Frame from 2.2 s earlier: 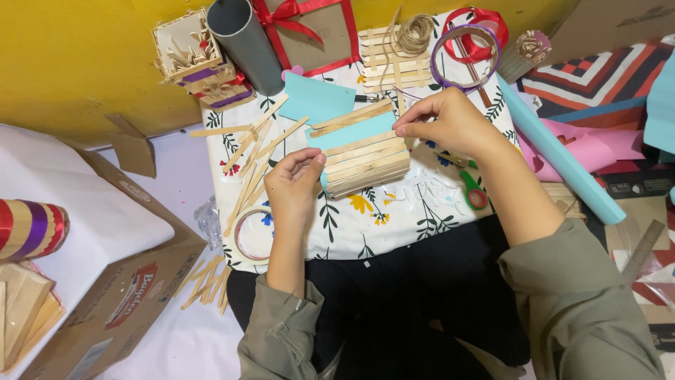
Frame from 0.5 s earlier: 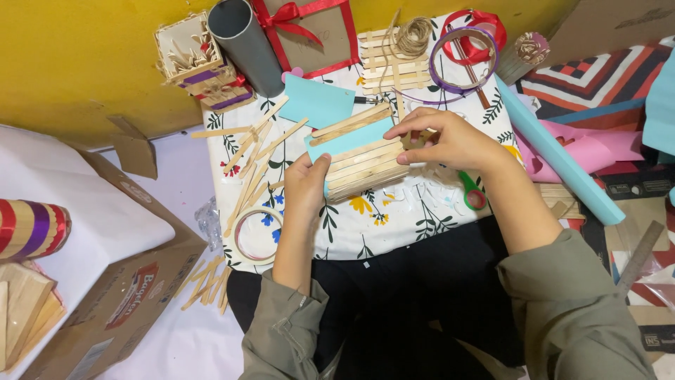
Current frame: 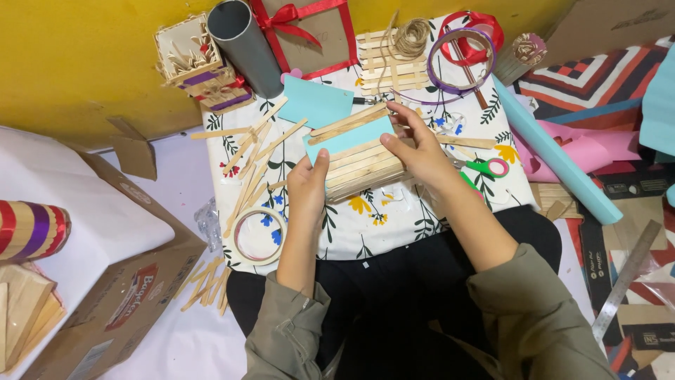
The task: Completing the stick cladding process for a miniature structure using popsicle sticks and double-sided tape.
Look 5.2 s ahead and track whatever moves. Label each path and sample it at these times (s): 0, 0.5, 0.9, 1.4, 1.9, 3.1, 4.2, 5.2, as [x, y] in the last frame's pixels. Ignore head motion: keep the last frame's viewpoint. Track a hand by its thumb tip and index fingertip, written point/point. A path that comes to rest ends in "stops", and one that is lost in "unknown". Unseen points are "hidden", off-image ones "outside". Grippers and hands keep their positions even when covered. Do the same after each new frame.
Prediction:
wooden popsicle stick: hidden hidden hidden hidden hidden hidden [353, 258] [358, 208]
wooden popsicle stick: hidden hidden hidden hidden hidden hidden [349, 264] [359, 243]
left hand: [322, 156]/[327, 151] [333, 155]/[315, 147] [326, 153]/[308, 147] [231, 288]/[219, 274] [229, 279]/[227, 278] [307, 239]/[311, 226] [326, 254]/[328, 237] [333, 236]/[328, 234]
right hand: [380, 140]/[387, 103] [367, 141]/[382, 110] [372, 138]/[387, 110] [452, 199]/[465, 176] [474, 214]/[480, 199] [382, 217]/[381, 214] [370, 266]/[361, 264] [388, 197]/[387, 196]

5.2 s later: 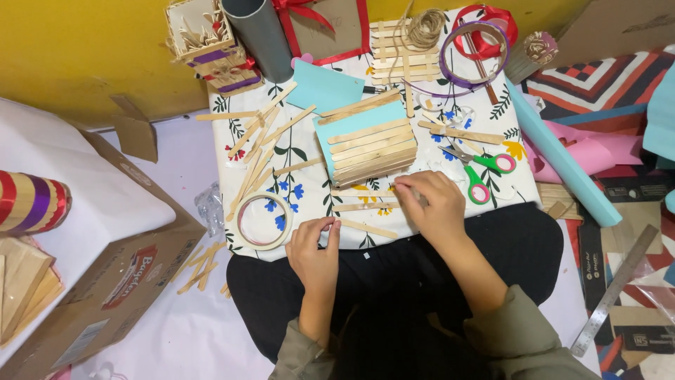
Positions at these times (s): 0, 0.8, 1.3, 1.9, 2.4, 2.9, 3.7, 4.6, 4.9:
white double-sided tape roll: [264, 221] [257, 218] [285, 243] [317, 251] [324, 256] [347, 272] [357, 276] [355, 280] [359, 286]
green-handled scissors: [471, 164] [471, 164] [471, 164] [471, 164] [471, 164] [470, 160] [418, 263] [411, 266] [405, 269]
left hand: [339, 219]/[335, 218] [279, 230]/[270, 222] [302, 267]/[290, 256] [343, 278]/[331, 263] [327, 279]/[327, 272] [337, 278]/[332, 257] [365, 281]/[362, 254] [363, 278]/[362, 248] [370, 287]/[368, 253]
right hand: [397, 183]/[396, 182] [368, 230]/[372, 222] [368, 227]/[370, 214] [353, 271]/[357, 266] [451, 208]/[468, 187] [479, 185]/[486, 154] [429, 312]/[417, 255] [419, 313]/[410, 266] [418, 316]/[413, 274]

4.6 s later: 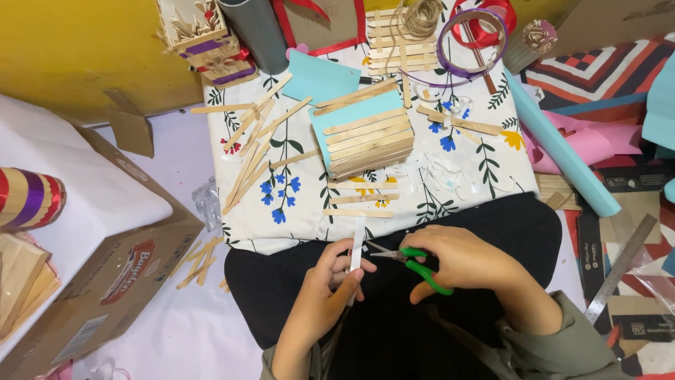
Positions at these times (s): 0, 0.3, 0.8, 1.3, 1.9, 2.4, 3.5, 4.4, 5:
white double-sided tape roll: [353, 274] [357, 281] [359, 282] [361, 281] [366, 282] [262, 226] [274, 212] stops
green-handled scissors: [409, 260] [404, 263] [402, 266] [398, 269] [409, 225] [442, 225] [386, 276] [390, 270] [385, 262]
strip of white tape: hidden hidden hidden hidden [354, 240] [376, 225] [356, 226] [376, 229] [373, 227]
left hand: [361, 273]/[360, 242] [369, 281]/[366, 247] [371, 285]/[369, 251] [373, 287]/[372, 253] [371, 300]/[369, 243] [292, 242]/[275, 204] [361, 247]/[363, 243] [376, 251]/[379, 248] [374, 248]/[378, 246]
right hand: [418, 307]/[409, 260] [417, 310]/[411, 268] [418, 314]/[427, 275] [421, 321]/[401, 258] [376, 261]/[385, 234] [398, 245]/[412, 228] [374, 327]/[372, 282] [379, 322]/[368, 256] [375, 313]/[384, 284]

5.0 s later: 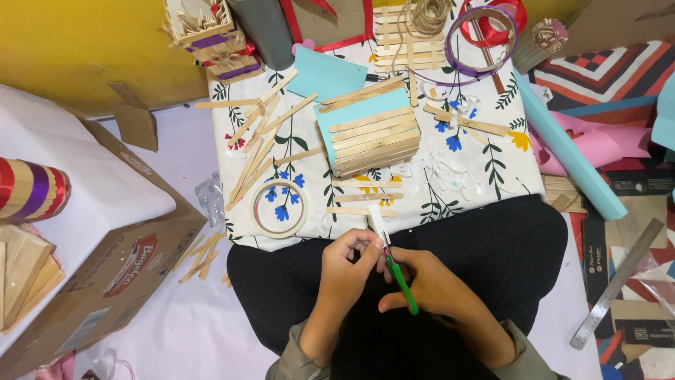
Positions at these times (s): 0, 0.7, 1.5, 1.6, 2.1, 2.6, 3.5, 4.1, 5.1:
green-handled scissors: [390, 261] [390, 259] [394, 252] [394, 252] [398, 250] [410, 236] [427, 236] [430, 232] [464, 210]
strip of white tape: [379, 225] [376, 228] [373, 241] [374, 242] [369, 246] [372, 246] [383, 246] [385, 244] [405, 216]
left hand: [379, 246]/[383, 245] [377, 244]/[379, 240] [371, 254]/[375, 253] [372, 255]/[375, 252] [363, 254]/[365, 257] [360, 259]/[363, 264] [380, 270]/[382, 271] [381, 269]/[382, 273] [398, 234]/[377, 209]
right hand: [380, 313]/[389, 282] [371, 301]/[391, 284] [380, 298]/[386, 233] [381, 297]/[387, 234] [389, 287]/[393, 230] [406, 261]/[411, 210] [390, 250]/[404, 233] [391, 234]/[410, 222] [410, 236]/[426, 219]

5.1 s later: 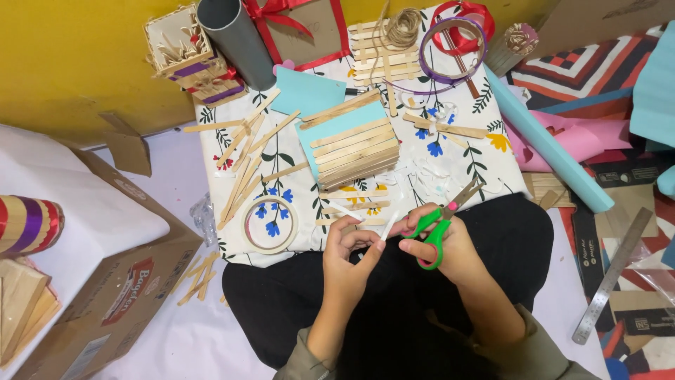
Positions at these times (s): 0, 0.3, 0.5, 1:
green-handled scissors: [443, 216] [448, 184] [448, 173] [443, 169]
strip of white tape: [389, 226] [380, 236] [375, 243] [359, 261]
narrow strip of white tape: [344, 211] [325, 235] [320, 230] hidden
left hand: [384, 244]/[362, 221] [343, 258]/[327, 229] [340, 262]/[324, 232] [345, 270]/[340, 239]
right hand: [395, 245]/[409, 227] [459, 212]/[464, 186] [453, 202]/[474, 177] [378, 259]/[374, 257]

